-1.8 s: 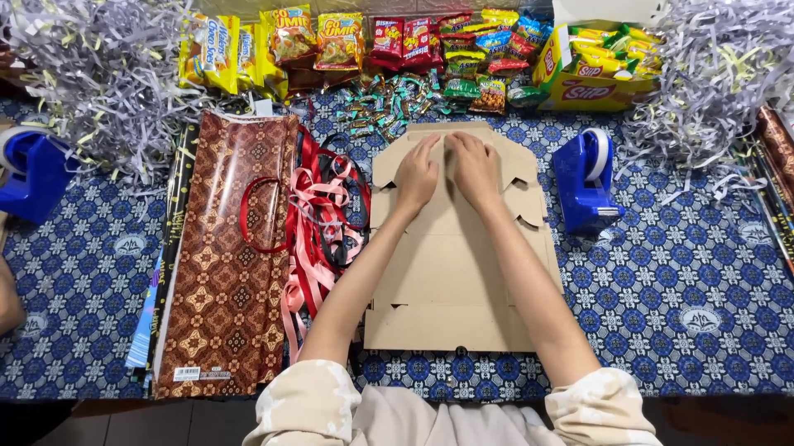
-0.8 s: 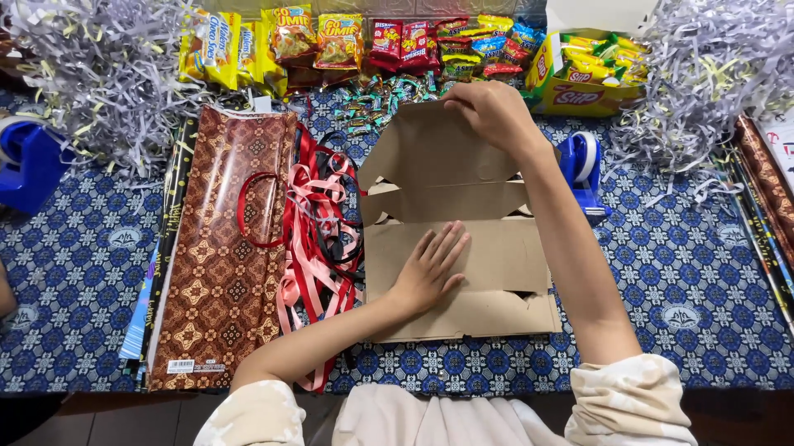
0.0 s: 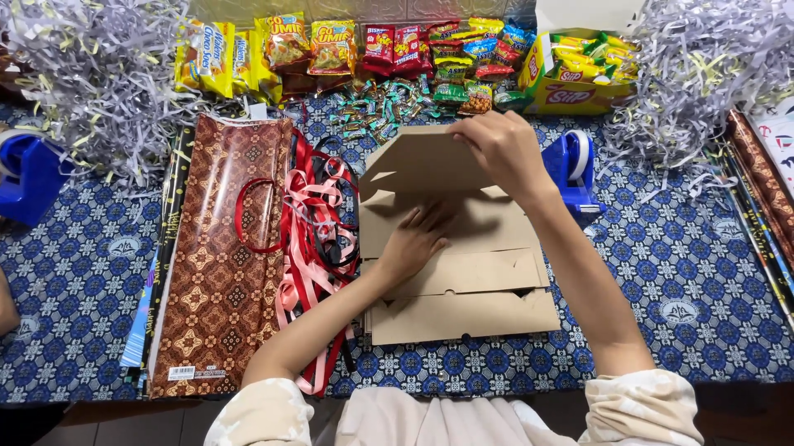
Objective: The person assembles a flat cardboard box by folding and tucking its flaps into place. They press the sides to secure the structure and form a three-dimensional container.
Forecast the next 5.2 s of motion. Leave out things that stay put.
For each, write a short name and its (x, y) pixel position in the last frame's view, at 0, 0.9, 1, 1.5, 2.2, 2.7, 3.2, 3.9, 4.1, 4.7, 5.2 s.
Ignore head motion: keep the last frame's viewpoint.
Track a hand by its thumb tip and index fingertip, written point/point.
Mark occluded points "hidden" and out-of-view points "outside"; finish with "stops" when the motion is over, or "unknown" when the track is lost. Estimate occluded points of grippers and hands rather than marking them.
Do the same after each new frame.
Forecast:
flat cardboard box blank with red and tan print: (450, 227) (452, 236) (449, 241) stops
left hand: (455, 240)/(452, 221) (427, 238)/(433, 220) (422, 240)/(427, 222) (364, 237)/(384, 235) (447, 238)/(450, 205) (444, 239)/(447, 206) (435, 232)/(436, 201) (431, 228)/(408, 195) (433, 230)/(442, 202) (437, 232)/(434, 201) (434, 229)/(423, 198)
right hand: (453, 135)/(457, 133) (448, 290)/(445, 261) (445, 298)/(438, 269) (440, 305)/(434, 274) (440, 301)/(438, 275) (444, 233)/(447, 203) (450, 221)/(448, 200) (462, 217)/(480, 189) (459, 218)/(455, 192) (451, 220)/(456, 194) (457, 216)/(454, 200)

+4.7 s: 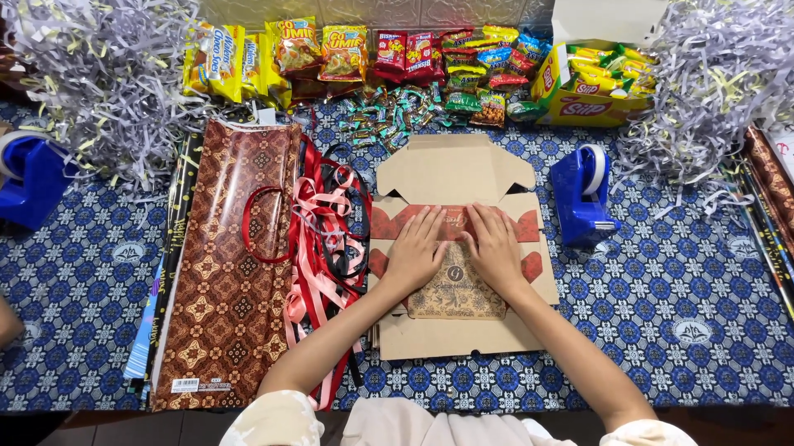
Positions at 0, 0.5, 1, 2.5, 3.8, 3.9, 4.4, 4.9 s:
left hand: (446, 245)/(445, 213) (444, 242)/(433, 210) (443, 241)/(415, 207) (446, 242)/(438, 206) (430, 238)/(424, 206) stops
right hand: (461, 233)/(467, 207) (467, 229)/(464, 212) (472, 231)/(490, 209) (472, 234)/(476, 207) (467, 236)/(469, 207) (442, 237)/(443, 207) (449, 231)/(441, 210) (482, 238)/(478, 212)

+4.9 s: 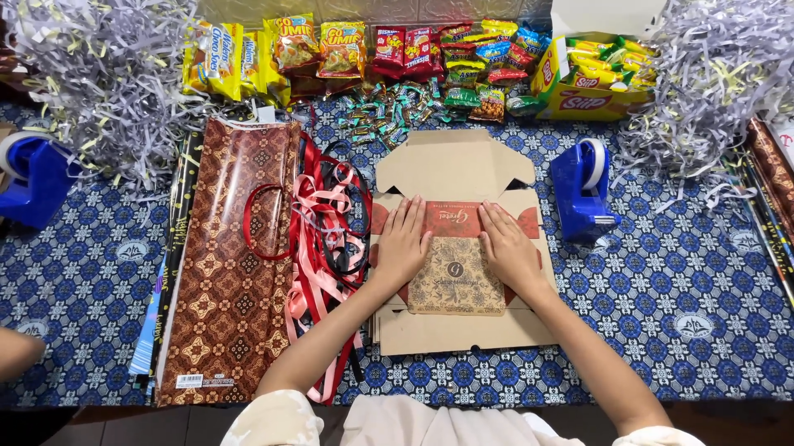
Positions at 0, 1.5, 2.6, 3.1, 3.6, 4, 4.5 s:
flat cardboard box blank with red and tan print: (457, 251) (457, 250) (457, 226) (456, 225) (461, 224) (459, 231) (458, 233)
left hand: (430, 234)/(424, 203) (411, 301)/(444, 255) (450, 214)/(454, 197) (459, 211)/(450, 181) (461, 201)/(449, 174) (465, 204)/(448, 200) (447, 237)/(426, 239)
right hand: (481, 234)/(478, 208) (464, 307)/(449, 271) (469, 104)/(465, 83) (468, 109)/(466, 96) (473, 119)/(476, 121) (471, 214)/(466, 202) (462, 232)/(462, 211)

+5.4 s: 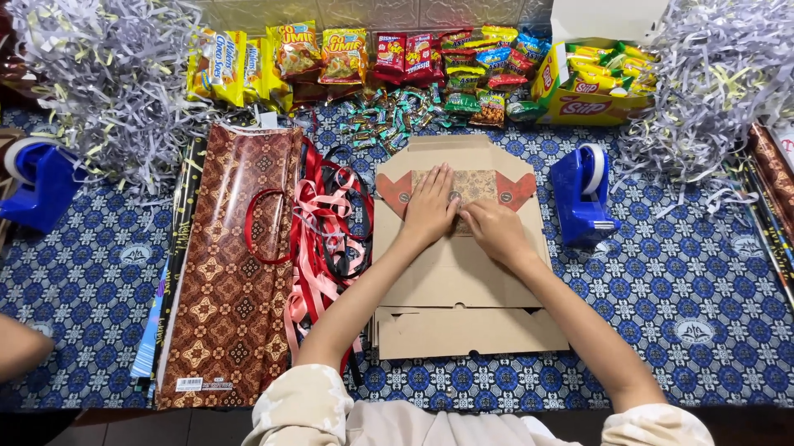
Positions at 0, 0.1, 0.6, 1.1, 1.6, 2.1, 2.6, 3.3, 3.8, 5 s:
left hand: (459, 199)/(452, 170) (457, 199)/(451, 171) (455, 197)/(449, 171) (440, 189)/(416, 163) (459, 195)/(451, 177) (444, 187)/(421, 167) (459, 197)/(456, 179) (437, 187)/(418, 167) (457, 192)/(450, 171) (451, 197)/(448, 170)
right hand: (462, 214)/(464, 211) (458, 195)/(459, 190) (451, 182)/(452, 166) (471, 181)/(483, 161) (455, 196)/(446, 172) (472, 182)/(478, 163) (463, 191)/(451, 170) (474, 182)/(486, 160) (453, 203)/(451, 175) (459, 208)/(454, 181)

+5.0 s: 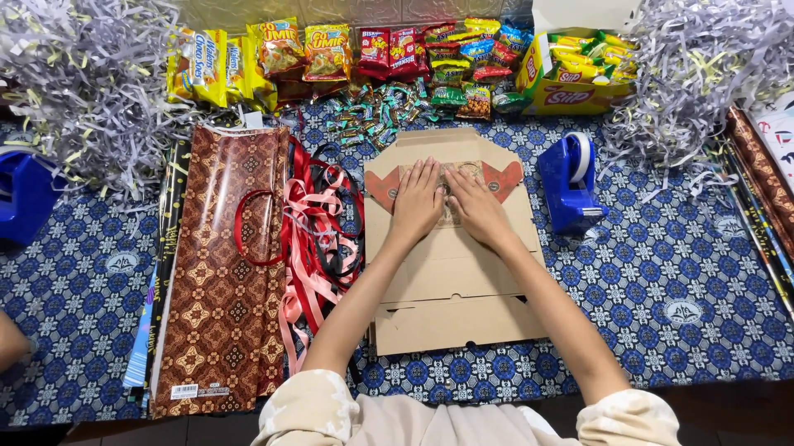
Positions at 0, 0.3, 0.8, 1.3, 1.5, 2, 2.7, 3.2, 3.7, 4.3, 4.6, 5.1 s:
left hand: (442, 190)/(438, 164) (427, 188)/(423, 162) (413, 189)/(395, 162) (400, 183)/(368, 157) (387, 180)/(367, 158) (418, 210)/(423, 191) (431, 195)/(430, 179) (426, 111)/(419, 112) (475, 176)/(467, 146) (473, 179)/(463, 152) (472, 180)/(457, 140) (472, 180)/(464, 151)
right hand: (450, 200)/(444, 174) (454, 190)/(456, 169) (452, 192)/(464, 167) (457, 188)/(474, 165) (472, 187)/(491, 161) (501, 182)/(521, 156) (535, 184)/(543, 160) (525, 181)/(542, 159) (500, 184)/(507, 166) (507, 130)/(511, 130) (511, 119)/(499, 114) (514, 169)/(514, 150)

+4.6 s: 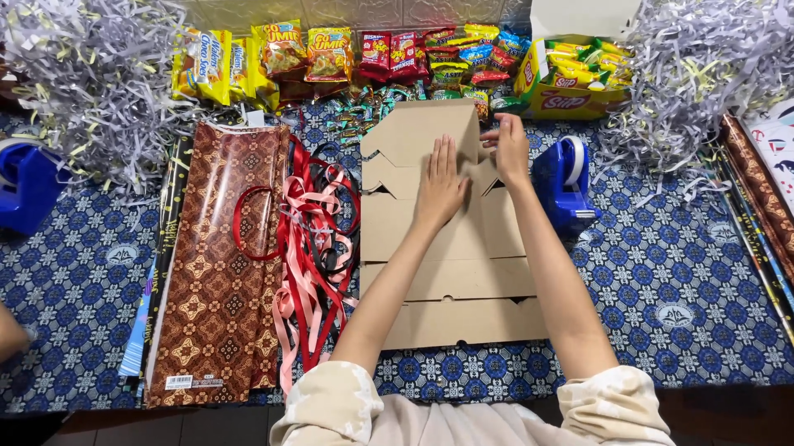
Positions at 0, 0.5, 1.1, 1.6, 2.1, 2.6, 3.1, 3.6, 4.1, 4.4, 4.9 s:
left hand: (467, 180)/(453, 141) (467, 180)/(460, 152) (473, 181)/(467, 150) (469, 178)/(452, 138) (470, 179)/(471, 152) (469, 180)/(468, 160) (466, 179)/(468, 160) (466, 179)/(468, 159) (474, 176)/(470, 158) (476, 176)/(470, 157) (475, 177)/(473, 152)
right hand: (506, 120)/(494, 115) (509, 170)/(510, 152) (508, 183)/(507, 151) (487, 184)/(484, 176) (494, 181)/(499, 190) (483, 196)/(479, 202) (479, 213)/(487, 178) (463, 222)/(471, 206) (493, 218)/(486, 199) (517, 215)/(524, 190) (507, 246)/(515, 260)

